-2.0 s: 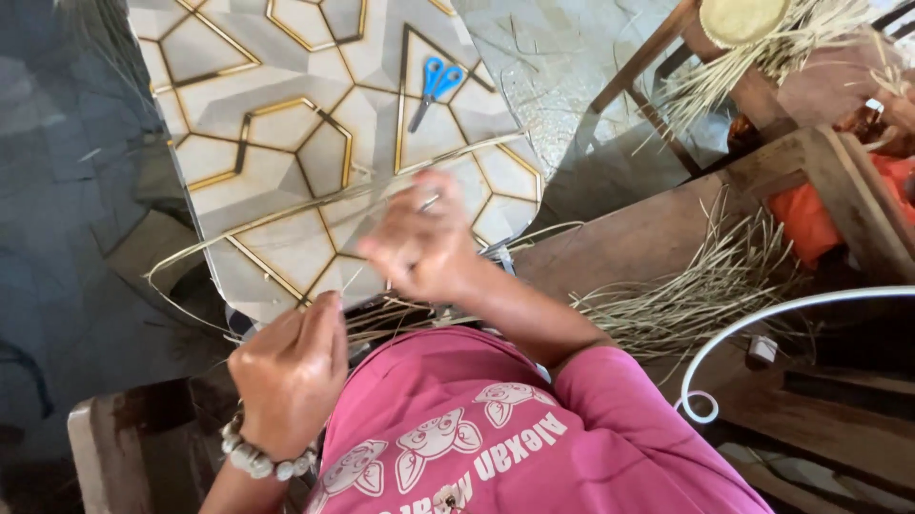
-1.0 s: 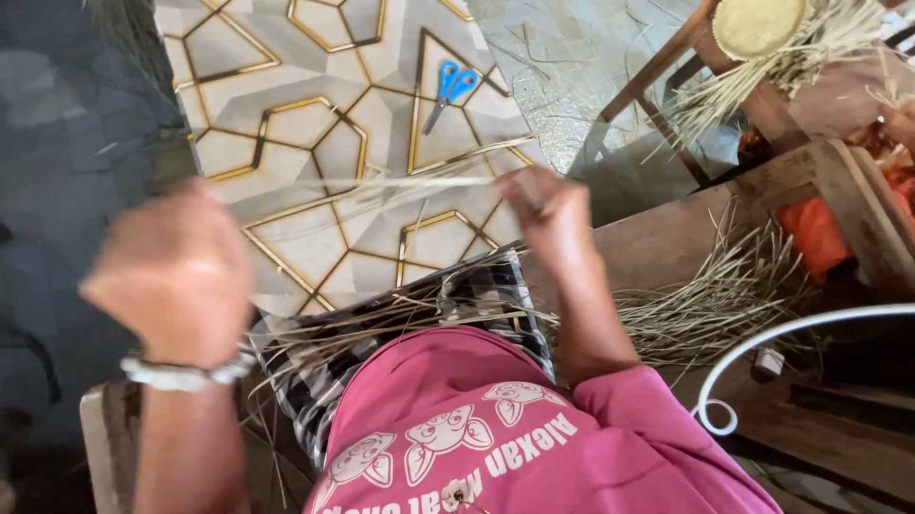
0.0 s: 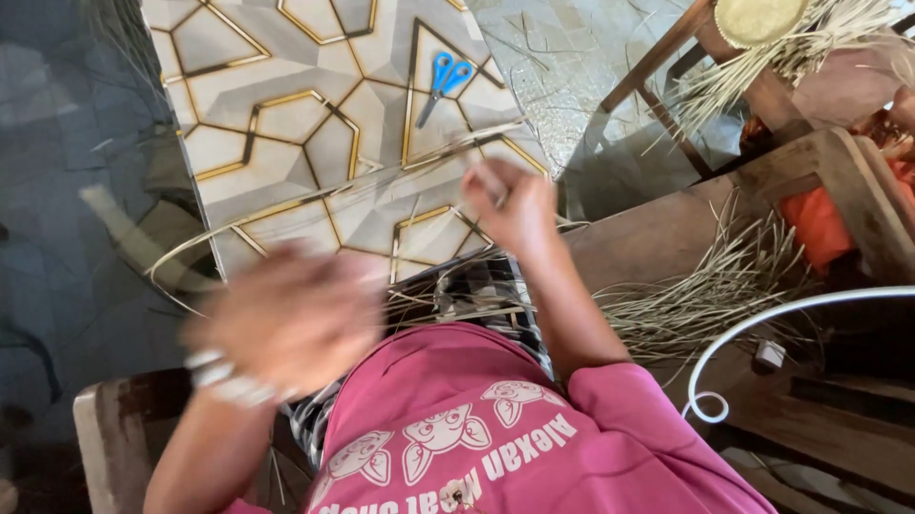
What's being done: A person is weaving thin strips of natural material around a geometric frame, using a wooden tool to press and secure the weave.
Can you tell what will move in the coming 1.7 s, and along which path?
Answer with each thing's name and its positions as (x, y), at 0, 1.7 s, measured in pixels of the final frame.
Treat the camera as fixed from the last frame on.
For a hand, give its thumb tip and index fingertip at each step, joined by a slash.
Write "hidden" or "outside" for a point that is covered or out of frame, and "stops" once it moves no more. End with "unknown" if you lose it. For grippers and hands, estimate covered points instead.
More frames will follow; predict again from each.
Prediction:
flat wooden scraper stick: (490, 188) (450, 198)
left hand: (322, 301)/(338, 277) (212, 249)/(262, 191)
right hand: (475, 188)/(464, 185) (448, 199)/(437, 174)

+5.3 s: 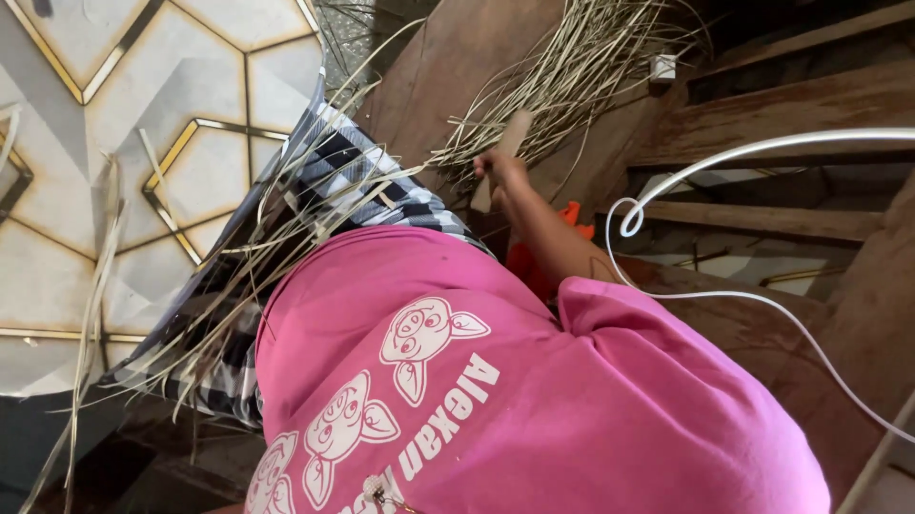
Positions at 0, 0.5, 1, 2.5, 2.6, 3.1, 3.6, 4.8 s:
flat wooden scraper stick: (502, 157) (464, 110) (407, 62) (267, 134) (231, 165) (251, 55) (197, 153) (413, 6)
thin pale straw strip: hidden (442, 156) (350, 106) (217, 306) (190, 301) (157, 223) (146, 250) (237, 219)
right hand: (482, 159)/(482, 162) (461, 124)/(471, 128) (378, 51)/(375, 49) (198, 199)/(214, 192) (170, 247)/(187, 235) (178, 85)/(191, 103) (168, 208)/(194, 214) (354, 9)/outside

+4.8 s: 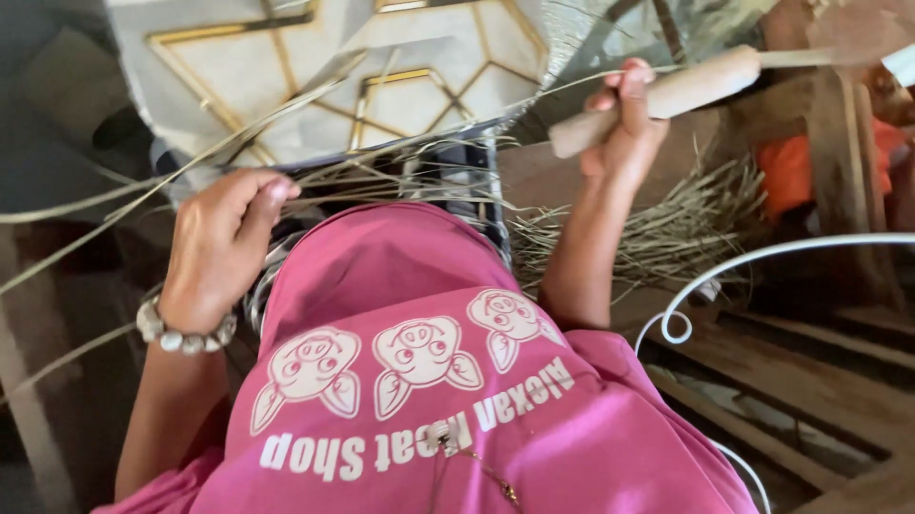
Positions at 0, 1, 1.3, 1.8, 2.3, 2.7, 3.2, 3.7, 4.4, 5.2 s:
flat wooden scraper stick: (655, 101) (544, 71) (493, 118) (561, 56) outside (439, 128) (413, 134) (435, 16) (502, 117) (477, 129)
thin pale straw strip: (465, 128) (440, 129) (432, 136) (438, 100) (450, 92) (380, 124) (368, 124) (377, 116) (352, 93) (406, 157)
left hand: (282, 187)/(291, 193) (386, 131)/(392, 135) (408, 142)/(415, 151) (350, 140)/(348, 145) (269, 184)/(277, 182) (377, 143)/(378, 143) (369, 142)/(367, 149) (357, 170)/(360, 185) (261, 172)/(268, 173) (395, 180)/(406, 195)
right hand: (620, 78)/(626, 70) (514, 67)/(493, 98) (471, 116)/(444, 118) (523, 56)/(535, 83) outside (422, 111)/(411, 93) (369, 136)/(376, 117) outside (585, 64)/(566, 38) (430, 107)/(428, 101)

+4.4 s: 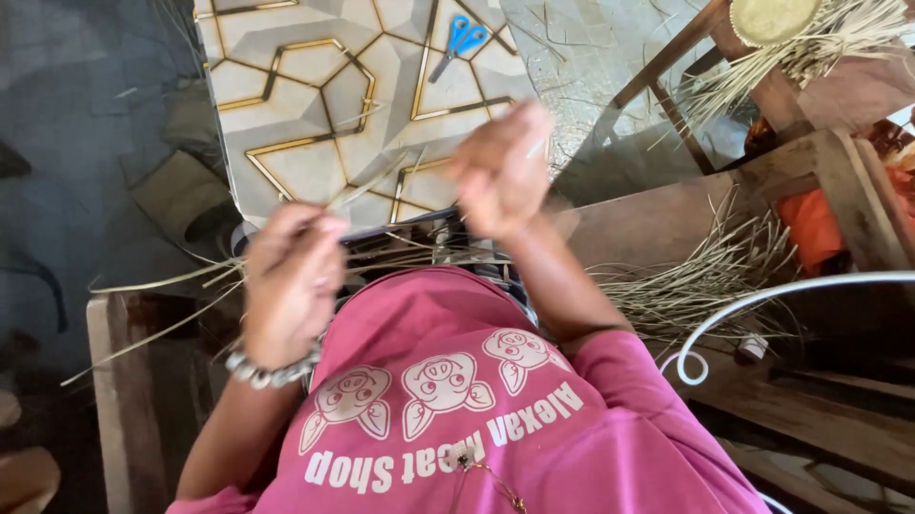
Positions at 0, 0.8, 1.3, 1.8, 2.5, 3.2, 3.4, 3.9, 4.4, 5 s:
flat wooden scraper stick: (508, 186) (484, 192) (608, 71) (438, 201) (524, 66) (476, 137) (585, 94) (485, 171) (494, 172) (628, 57)
thin pale straw strip: (393, 174) (432, 216) (444, 217) (391, 216) (416, 161) (418, 166) (459, 139) (431, 161) (449, 162) (457, 233)
left hand: (327, 232)/(332, 232) (424, 234)/(433, 246) (357, 311)/(369, 324) (397, 227)/(399, 226) (316, 243)/(323, 263) (412, 185)/(417, 178) (387, 189)/(401, 197) (411, 174)/(405, 191) (451, 184)/(446, 199) (363, 337)/(389, 319)
right hand: (569, 143)/(549, 126) (447, 178)/(447, 176) (599, 50)/(579, 60) (406, 208)/(401, 197) (518, 79)/(520, 66) (437, 136)/(442, 129) (556, 78)/(547, 82) (473, 166)/(458, 166) (472, 165)/(458, 164) (620, 43)/(585, 54)

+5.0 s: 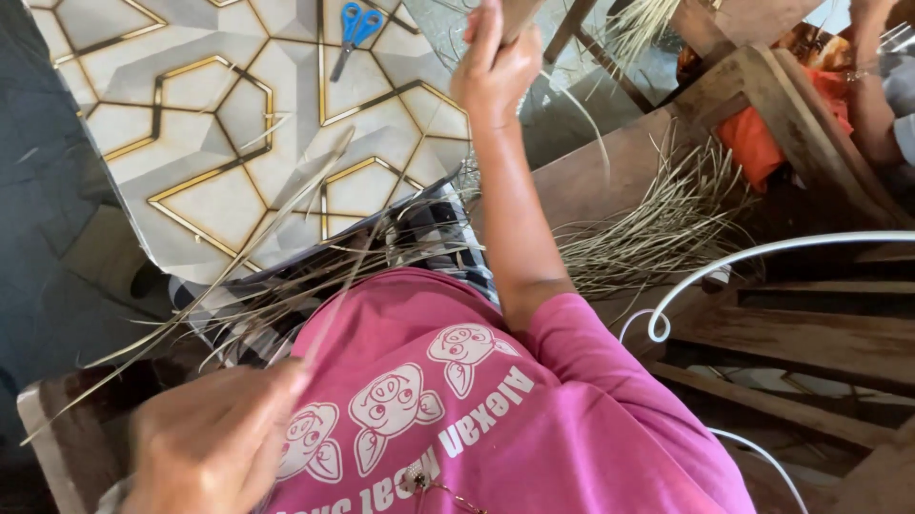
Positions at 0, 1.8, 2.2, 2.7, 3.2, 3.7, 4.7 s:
flat wooden scraper stick: (508, 21) (352, 216) (434, 61) (388, 212) (397, 107) (294, 230) (361, 273)
thin pale straw strip: (365, 250) (217, 328) (348, 250) (331, 235) (290, 251) (318, 262) (288, 265)
left hand: (277, 388)/(302, 362) (329, 291)/(322, 306) (242, 426)/(225, 400) (305, 228)/(306, 263) (200, 370)/(200, 344) (312, 272)/(323, 271) (268, 271)/(289, 279)
right hand: (493, 9)/(466, 27) (330, 233)/(339, 256) (424, 58)/(433, 99) (345, 214)/(324, 212) (375, 114)/(380, 93) (292, 238)/(272, 220) (313, 273)/(293, 259)

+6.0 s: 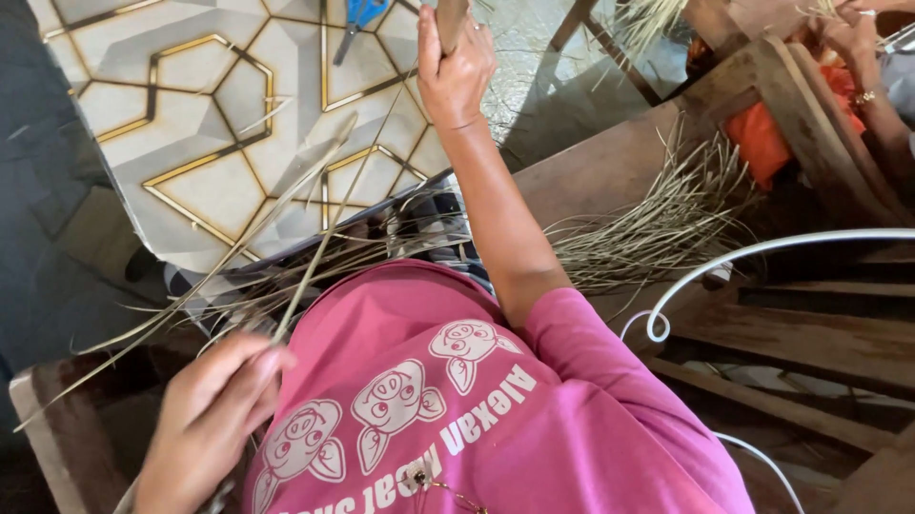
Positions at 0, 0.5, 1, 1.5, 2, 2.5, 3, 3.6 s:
flat wooden scraper stick: (450, 29) (519, 29) (380, 248) (517, 80) (361, 142) (348, 229) (481, 115) (367, 202)
thin pale straw strip: (340, 214) (235, 289) (318, 236) (259, 213) (312, 206) (309, 230) (256, 180) (223, 244)
left hand: (272, 360)/(294, 376) outside (321, 257)/(322, 243) (54, 359)/(78, 357) (279, 206)/(268, 201) (291, 234)/(289, 233) (78, 246)/(73, 248) (277, 236)/(281, 216)
right hand: (427, 27)/(429, 16) outside/(495, 13) (334, 242)/(318, 227) (514, 59)/(502, 65) (338, 174)/(319, 162) (354, 222)/(334, 220) (440, 142)/(443, 144) (339, 220)/(341, 219)

